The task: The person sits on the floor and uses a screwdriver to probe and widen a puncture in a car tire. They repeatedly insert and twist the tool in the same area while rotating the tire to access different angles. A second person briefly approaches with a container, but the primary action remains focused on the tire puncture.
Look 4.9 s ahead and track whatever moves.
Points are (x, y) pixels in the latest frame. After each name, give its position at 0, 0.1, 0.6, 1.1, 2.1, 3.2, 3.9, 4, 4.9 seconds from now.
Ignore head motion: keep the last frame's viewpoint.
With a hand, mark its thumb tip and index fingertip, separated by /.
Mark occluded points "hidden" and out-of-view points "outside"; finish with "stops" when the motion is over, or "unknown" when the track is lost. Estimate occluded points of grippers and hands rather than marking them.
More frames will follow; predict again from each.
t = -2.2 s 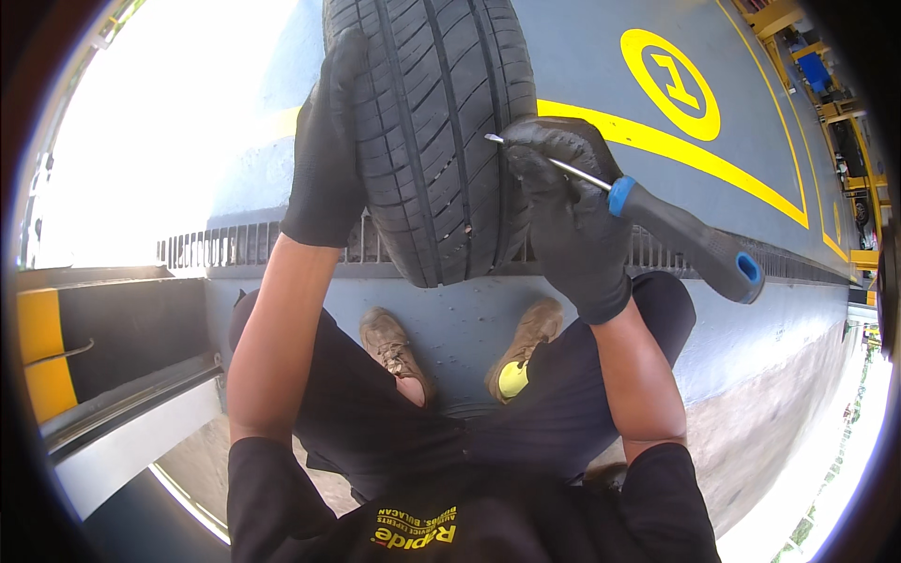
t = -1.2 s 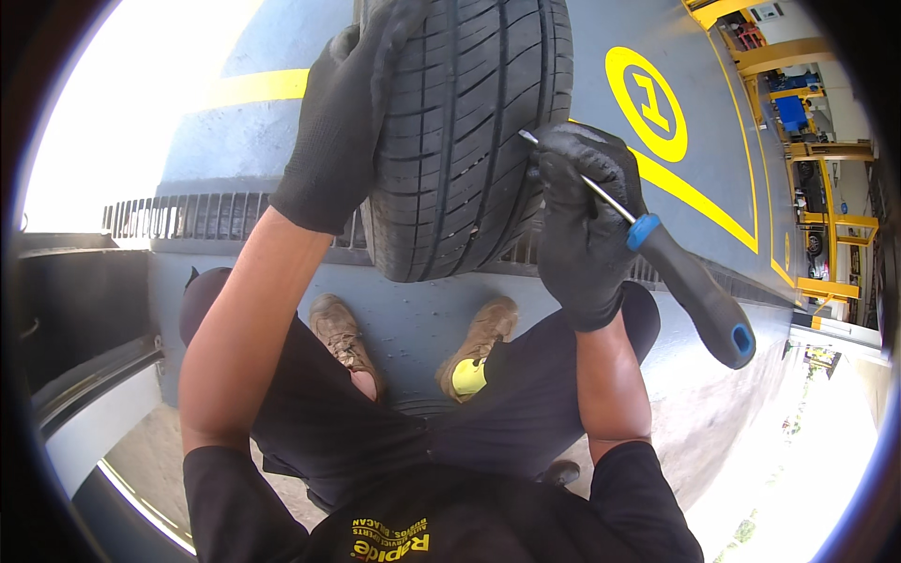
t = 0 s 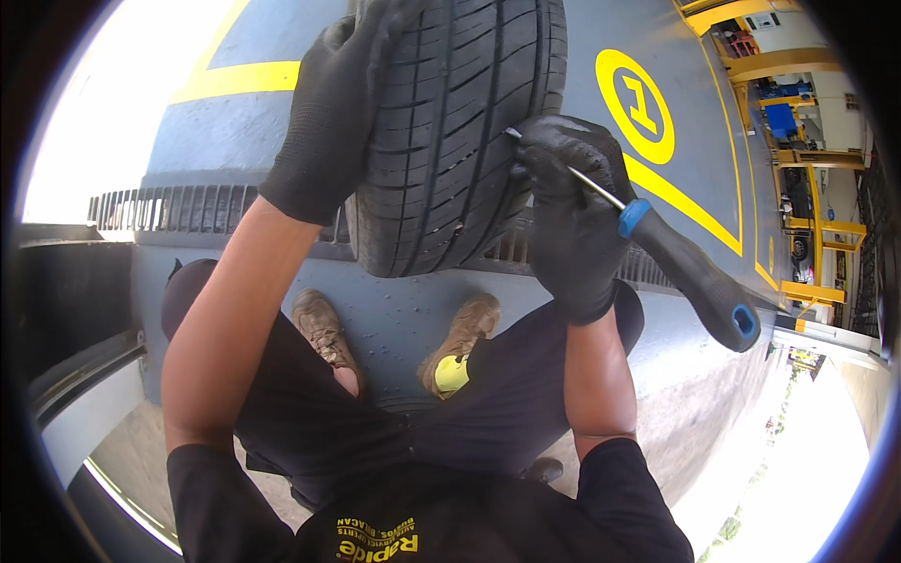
black car tire: (453, 129) (450, 126) (453, 129) (455, 130) (454, 135) (458, 140) (454, 89) (455, 88) (432, 253)
screwdriver with black and blue handle: (638, 221) (656, 179) (661, 198) (659, 155) (628, 205) (645, 172) (609, 167) (606, 168) (693, 230)
left hand: (401, 64)/outside (407, 69)/outside (396, 9)/outside (412, 81)/outside outside (411, 4)/outside (408, 44)/(399, 18) (418, 50)/(401, 27) (404, 98)/(429, 49)
right hand: (539, 153)/(534, 140) (552, 143)/(540, 130) (561, 149)/(552, 133) (556, 146)/(552, 132) (512, 163)/(511, 149) (531, 153)/(520, 146) (524, 148)/(502, 146) (522, 150)/(503, 147) (540, 165)/(526, 148)

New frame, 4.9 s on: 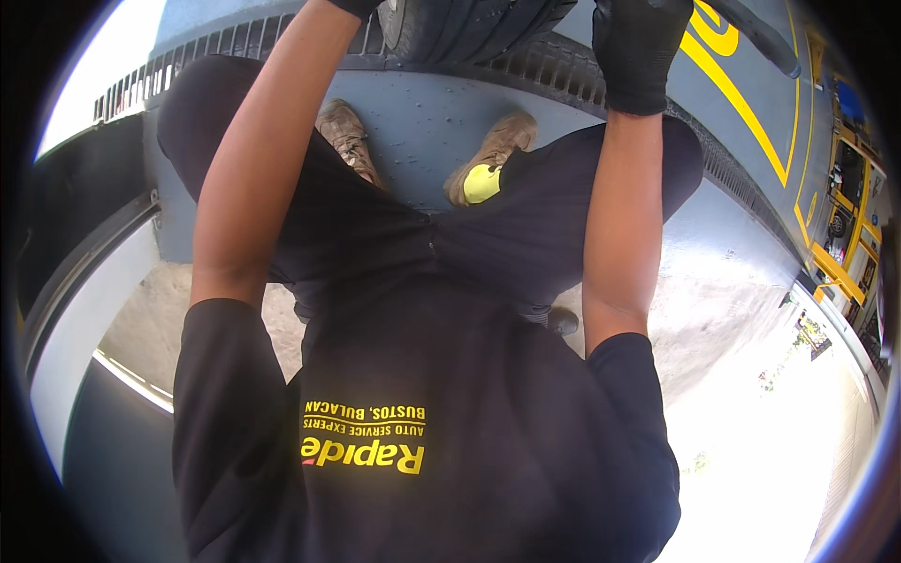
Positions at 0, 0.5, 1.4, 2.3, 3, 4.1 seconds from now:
black car tire: (472, 23) (457, 10) outside (471, 0) outside (457, 9)
screwdriver with black and blue handle: (753, 31) (730, 16) outside (669, 2) outside hidden

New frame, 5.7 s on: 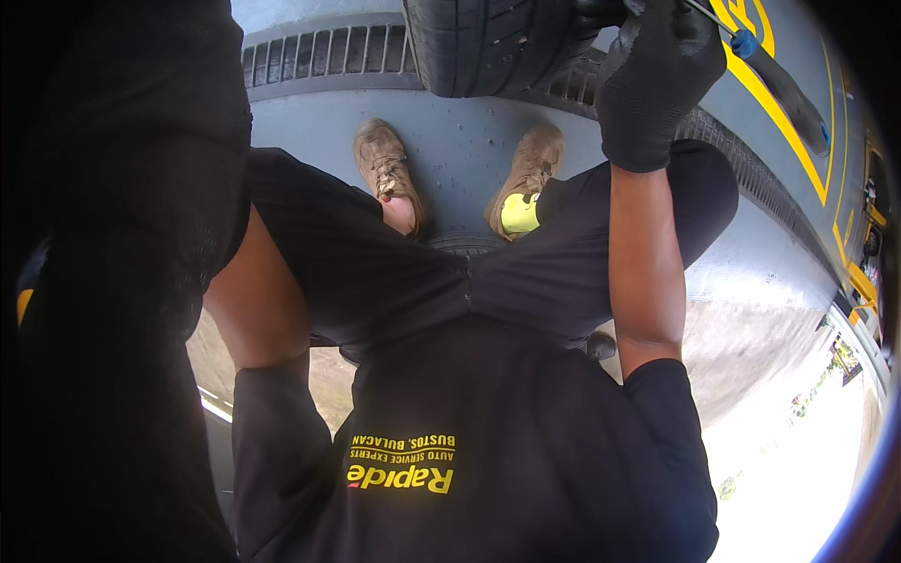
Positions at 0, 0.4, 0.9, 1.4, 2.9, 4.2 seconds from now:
black car tire: (493, 42) (498, 49) (472, 53) (477, 56) outside (606, 12)
screwdriver with black and blue handle: (745, 45) (749, 61) (658, 100) (637, 99) (761, 76) (601, 336)
right hand: outside outside (554, 26)/(561, 18) (534, 18)/(545, 16) (767, 117)/(757, 93) (572, 347)/(564, 339)

